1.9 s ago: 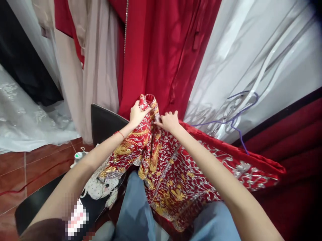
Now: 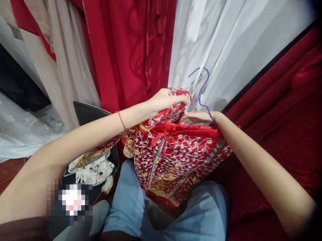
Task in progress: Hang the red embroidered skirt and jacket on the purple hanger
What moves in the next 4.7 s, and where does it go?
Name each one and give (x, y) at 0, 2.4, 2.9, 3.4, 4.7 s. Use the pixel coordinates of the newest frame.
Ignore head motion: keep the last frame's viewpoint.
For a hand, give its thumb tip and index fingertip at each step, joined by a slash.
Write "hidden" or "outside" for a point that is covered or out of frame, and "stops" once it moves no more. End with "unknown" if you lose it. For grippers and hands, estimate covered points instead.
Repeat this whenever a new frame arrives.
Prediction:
red and gold embroidered jacket: (151, 122) (188, 117) (187, 117) (179, 115) (180, 114)
purple hanger: (200, 100) (194, 102) (191, 102) (189, 101) (193, 101)
left hand: (189, 102)/(189, 101) (181, 118)/(176, 119) (178, 119)/(172, 120) unknown
right hand: (179, 114)/(177, 124) (188, 108)/(186, 110) (188, 109)/(186, 110) (189, 106)/(187, 109) (189, 107)/(187, 107)

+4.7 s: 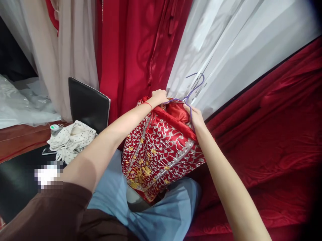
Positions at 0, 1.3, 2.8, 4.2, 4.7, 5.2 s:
red and gold embroidered jacket: (174, 111) (153, 93) (142, 133) (152, 132) (156, 134) (164, 136)
red embroidered skirt: (158, 153) (164, 150) (168, 159) (160, 165) (164, 170) (147, 177)
left hand: (170, 102)/(166, 99) (152, 83)/(150, 83) (171, 103)/(164, 106) (178, 120)/(176, 114) (210, 133)/(209, 132) (189, 118)/(193, 111)
right hand: (183, 105)/(181, 105) (186, 102)/(182, 108) (209, 128)/(206, 129) (227, 141)/(221, 143) (244, 151)/(239, 158) (188, 166)/(185, 170)

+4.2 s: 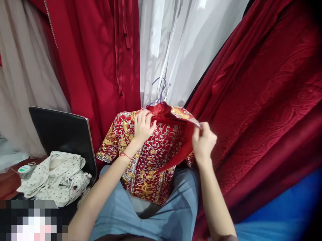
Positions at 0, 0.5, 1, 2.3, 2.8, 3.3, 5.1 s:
red and gold embroidered jacket: (138, 137) (142, 137) (150, 137) (149, 140) (148, 136) stops
red embroidered skirt: (153, 164) (158, 167) (144, 179) stops
left hand: (156, 120)/(154, 116) (185, 123)/(184, 122) (166, 116)/(167, 109) (157, 117)/(160, 111) (130, 166)/(128, 168) (140, 175)/(140, 174) (142, 176)/(141, 177)
right hand: (195, 125)/(192, 129) (208, 129)/(207, 135) (176, 155)/(176, 160) (153, 149)/(153, 150) (152, 155)/(153, 156) (140, 152)/(140, 155) (144, 179)/(145, 178)

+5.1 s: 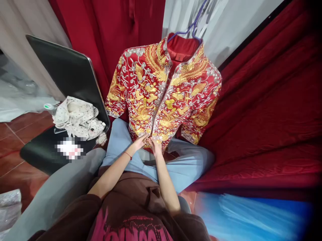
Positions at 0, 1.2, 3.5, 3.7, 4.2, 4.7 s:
left hand: (149, 134)/(148, 135) (151, 137)/(151, 133) (151, 138)/(150, 135) (152, 139)/(152, 136) (152, 137)/(151, 134) (157, 142)/(154, 140)
right hand: (150, 137)/(152, 137) (152, 138)/(154, 135) (152, 135)/(152, 139) (152, 138)/(155, 140) (153, 127)/(152, 132) (163, 98)/(160, 104)

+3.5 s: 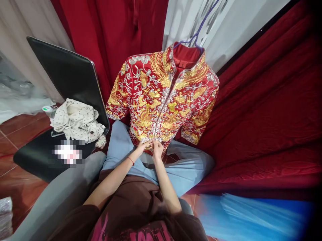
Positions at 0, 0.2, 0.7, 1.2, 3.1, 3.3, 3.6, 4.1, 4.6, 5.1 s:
left hand: (152, 140)/(151, 138) (153, 142)/(153, 139) (153, 140)/(151, 136) (159, 145)/(156, 143) (136, 65)/(132, 70) (136, 65)/(130, 71) (126, 109)/(124, 109) unknown
right hand: (153, 138)/(153, 142) (153, 141)/(156, 143) (154, 130)/(153, 135) (166, 102)/(163, 108) (215, 92)/(212, 95) (215, 97)/(215, 102) (189, 136)/(190, 140) (212, 153)/(219, 155) (159, 105)/(162, 91) (156, 116)/(155, 107)

